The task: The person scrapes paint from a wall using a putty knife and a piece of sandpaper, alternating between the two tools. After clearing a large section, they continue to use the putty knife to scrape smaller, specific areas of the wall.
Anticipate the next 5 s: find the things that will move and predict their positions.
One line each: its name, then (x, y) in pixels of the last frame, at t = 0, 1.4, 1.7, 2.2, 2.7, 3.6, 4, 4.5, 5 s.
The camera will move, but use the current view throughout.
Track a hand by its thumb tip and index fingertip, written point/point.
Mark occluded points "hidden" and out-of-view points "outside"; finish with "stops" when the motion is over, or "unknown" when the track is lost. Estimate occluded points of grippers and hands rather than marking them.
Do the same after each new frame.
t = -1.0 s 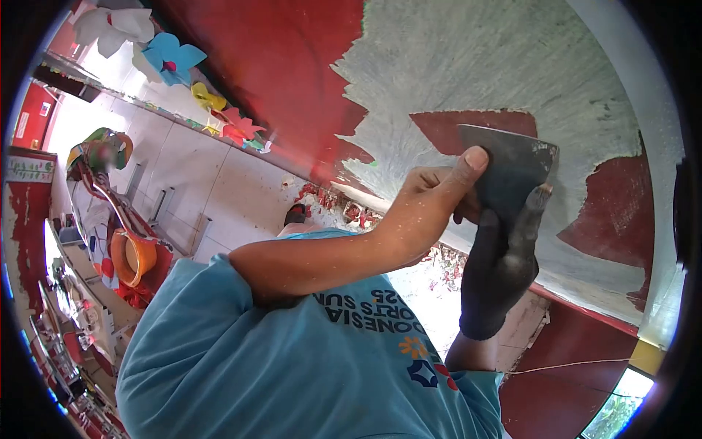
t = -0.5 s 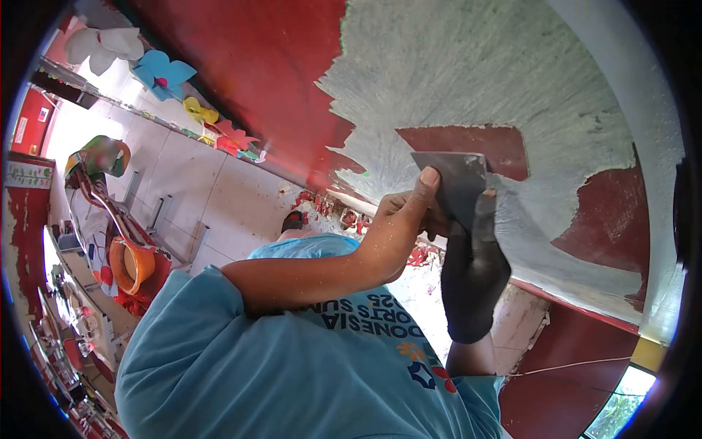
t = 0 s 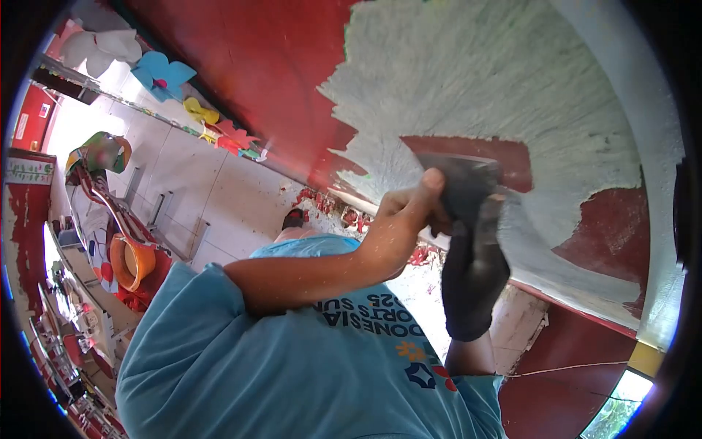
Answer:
metal putty knife: (465, 199) (462, 204) (455, 204) (488, 202) (466, 204) (458, 206) (485, 206) (450, 205) (464, 199)
left hand: (430, 168)/(448, 225) (427, 172)/(449, 221) (427, 175)/(442, 227) (457, 171)/(463, 227) (430, 167)/(450, 223) (427, 167)/(445, 226) (444, 169)/(453, 229) (423, 171)/(445, 223) (432, 164)/(451, 211)
right hand: (458, 227)/(476, 195) (464, 236)/(482, 197) (457, 237)/(477, 199) (473, 233)/(507, 198) (466, 234)/(495, 197) (457, 236)/(479, 198) (478, 240)/(507, 198) (460, 246)/(478, 200) (466, 240)/(489, 200)

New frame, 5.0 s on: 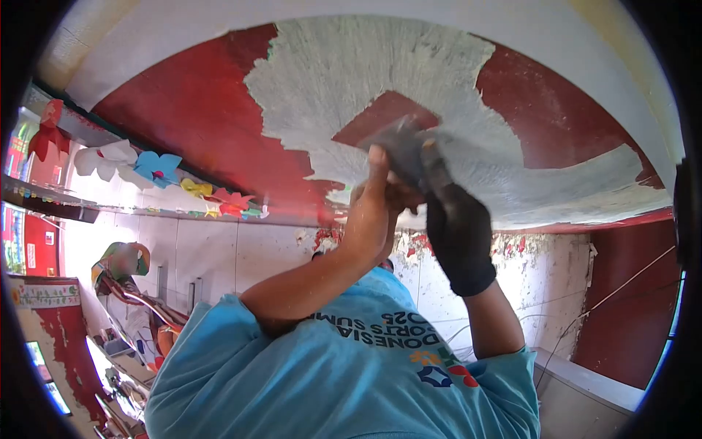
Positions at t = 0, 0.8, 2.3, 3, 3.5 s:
metal putty knife: (409, 162) (397, 193) (420, 242) (425, 184) (413, 165)
left hand: (367, 149)/(409, 178) (364, 175)/(362, 165) (388, 196)/(388, 186) (360, 152)/(358, 138) (429, 222)/(423, 210)
right hand: (431, 194)/(426, 152) (411, 206)/(411, 168) (447, 275)/(409, 293) (449, 243)/(445, 199) (443, 231)/(435, 199)

